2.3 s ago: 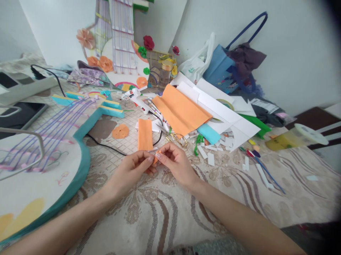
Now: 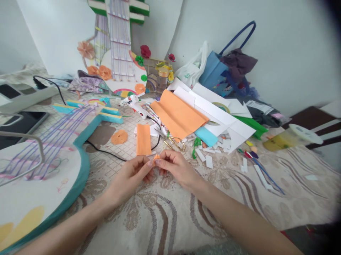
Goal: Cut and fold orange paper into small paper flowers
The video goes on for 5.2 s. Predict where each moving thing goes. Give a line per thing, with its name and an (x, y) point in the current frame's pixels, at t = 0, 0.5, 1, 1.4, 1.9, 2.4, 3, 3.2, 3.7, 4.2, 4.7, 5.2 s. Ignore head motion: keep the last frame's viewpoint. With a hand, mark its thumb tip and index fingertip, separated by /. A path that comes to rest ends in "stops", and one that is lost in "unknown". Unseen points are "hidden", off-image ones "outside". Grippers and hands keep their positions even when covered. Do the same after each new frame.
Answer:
small folded orange paper: (156, 159) (150, 171) (155, 168) (156, 163) (154, 162) (153, 160) (156, 168) (156, 165) (156, 165) (156, 165) (155, 160) (153, 168)
gold-handled scissors: (169, 142) (169, 142) (169, 142) (169, 142) (168, 141) (171, 144) (165, 149) (168, 147) (168, 148) (174, 154) (168, 150) (164, 155)
left hand: (155, 162)/(154, 172) (151, 161)/(148, 174) (159, 172)/(153, 175) (156, 166)/(151, 173) (155, 165)/(151, 169) (155, 164)/(151, 169) (159, 171)/(154, 176) (157, 169)/(152, 174) (155, 168)/(151, 174) (149, 167)/(151, 172) (153, 165)/(150, 172) (153, 163)/(151, 172)
right hand: (155, 161)/(158, 167) (150, 169)/(156, 172) (154, 164)/(161, 171) (160, 158)/(164, 158) (172, 147)/(175, 145) (158, 161)/(160, 156) (155, 163)/(160, 168) (156, 162)/(158, 165) (155, 165)/(157, 165) (155, 168)/(158, 167) (155, 165)/(161, 166) (153, 171)/(159, 172)

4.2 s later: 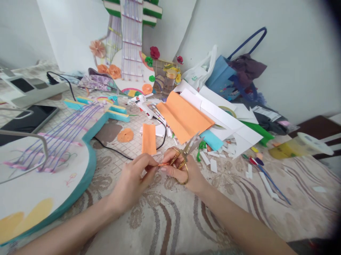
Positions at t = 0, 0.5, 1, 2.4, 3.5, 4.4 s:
small folded orange paper: (163, 165) (162, 160) (160, 168) (150, 150) (150, 152) (159, 165)
gold-handled scissors: (183, 155) (177, 151) (173, 156) (160, 169) (161, 169) (173, 181)
left hand: (156, 167)/(157, 172) (160, 165)/(156, 172) (160, 163)/(157, 172) (151, 154)/(149, 157) (152, 156)/(150, 159) (162, 171)/(158, 172)
right hand: (162, 168)/(164, 167) (162, 165)/(167, 167) (159, 171)/(165, 173) (157, 181)/(167, 186) (159, 181)/(168, 189) (174, 194)/(182, 204)

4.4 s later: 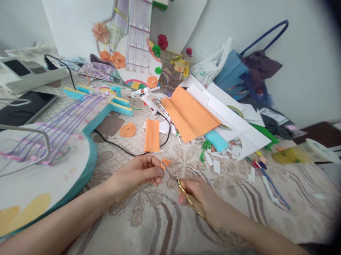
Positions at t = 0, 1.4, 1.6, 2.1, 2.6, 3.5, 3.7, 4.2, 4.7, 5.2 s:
small folded orange paper: (164, 164) (165, 167) (165, 167) (166, 169) (165, 168) (165, 170) (165, 170) (161, 163) (155, 153) (156, 155)
gold-handled scissors: (178, 182) (181, 182) (181, 182) (185, 179) (184, 180) (185, 179) (185, 179) (186, 166) (183, 169) (180, 172)
left hand: (167, 171)/(162, 171) (168, 168)/(163, 170) (168, 168)/(162, 170) (169, 169)/(163, 172) (169, 169)/(163, 173) (169, 171)/(163, 174) (169, 171)/(163, 175) (165, 164)/(161, 166) (157, 155)/(155, 156) (159, 155)/(156, 159)
right hand: (177, 195)/(185, 206) (182, 195)/(185, 204) (182, 194)/(185, 203) (183, 195)/(194, 200) (185, 194)/(199, 196) (185, 191)/(200, 196) (183, 192)/(200, 196) (181, 180)/(195, 183) (182, 182)/(189, 184) (179, 185)/(194, 188)

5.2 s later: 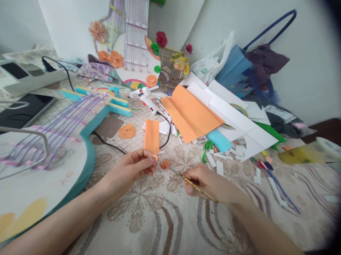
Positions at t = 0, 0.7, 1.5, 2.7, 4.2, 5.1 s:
small folded orange paper: (155, 158) (155, 158) (158, 163) (160, 167) (161, 169) (162, 171)
left hand: (158, 158)/(155, 161) (159, 158)/(155, 164) (163, 163)/(159, 168) (164, 167)/(158, 171) (165, 171)/(159, 174) (164, 172)/(159, 175)
right hand: (180, 189)/(195, 192) (181, 191)/(195, 194) (177, 187)/(194, 191) (177, 186)/(194, 187) (193, 183)/(203, 183) (192, 180)/(204, 180)

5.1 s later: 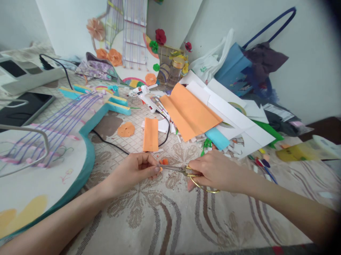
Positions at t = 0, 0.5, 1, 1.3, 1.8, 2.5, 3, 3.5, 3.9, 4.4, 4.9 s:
small folded orange paper: (160, 169) (160, 168) (160, 165) (160, 167) (160, 166) (160, 167) (157, 160) (155, 159) (155, 160) (156, 160) (154, 155)
gold-handled scissors: (183, 170) (184, 167) (187, 170) (185, 170) (184, 170) (184, 170) (187, 172) (179, 178) (179, 177) (178, 175) (179, 150)
left hand: (162, 169)/(158, 172) (163, 169)/(158, 172) (163, 166)/(158, 170) (163, 168)/(158, 171) (163, 167)/(158, 171) (162, 168)/(158, 172) (160, 160)/(157, 164) (158, 159)/(155, 162) (158, 160)/(155, 162) (159, 160)/(155, 163) (156, 155)/(152, 159)
right hand: (190, 177)/(202, 177) (187, 175)/(199, 174) (188, 184)/(202, 185) (191, 177)/(199, 178) (189, 181)/(198, 177) (186, 184)/(199, 176) (189, 187)/(204, 186) (178, 193)/(199, 191) (178, 192)/(197, 192) (180, 183)/(192, 185) (168, 167)/(172, 170)

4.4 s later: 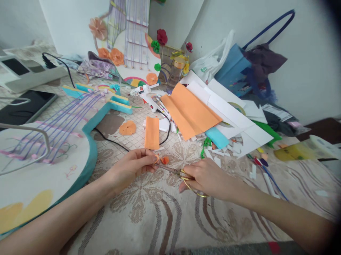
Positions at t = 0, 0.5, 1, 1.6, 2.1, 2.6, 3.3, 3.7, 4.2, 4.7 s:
small folded orange paper: (157, 157) (155, 152) (158, 154) (159, 159) (152, 147) (147, 143) (148, 143) (148, 144) (148, 144) (152, 149)
gold-handled scissors: (178, 173) (180, 148) (171, 144) (171, 148) (171, 164) (167, 168) (167, 168) (167, 168) (173, 167) (177, 167)
left hand: (160, 157)/(157, 160) (158, 152)/(154, 156) (155, 159)/(161, 159) (161, 159)/(158, 163) (152, 147)/(151, 150) (147, 143)/(147, 147) (149, 145)/(147, 149) (149, 145)/(147, 149) (149, 144)/(148, 148) (153, 149)/(153, 152)
right hand: (180, 180)/(192, 182) (170, 164)/(174, 167) (159, 156)/(159, 158) (161, 161)/(161, 164) (165, 176)/(175, 180) (162, 179)/(176, 185) (160, 178)/(177, 183) (160, 178)/(177, 182) (168, 177)/(178, 182) (175, 178)/(191, 183)

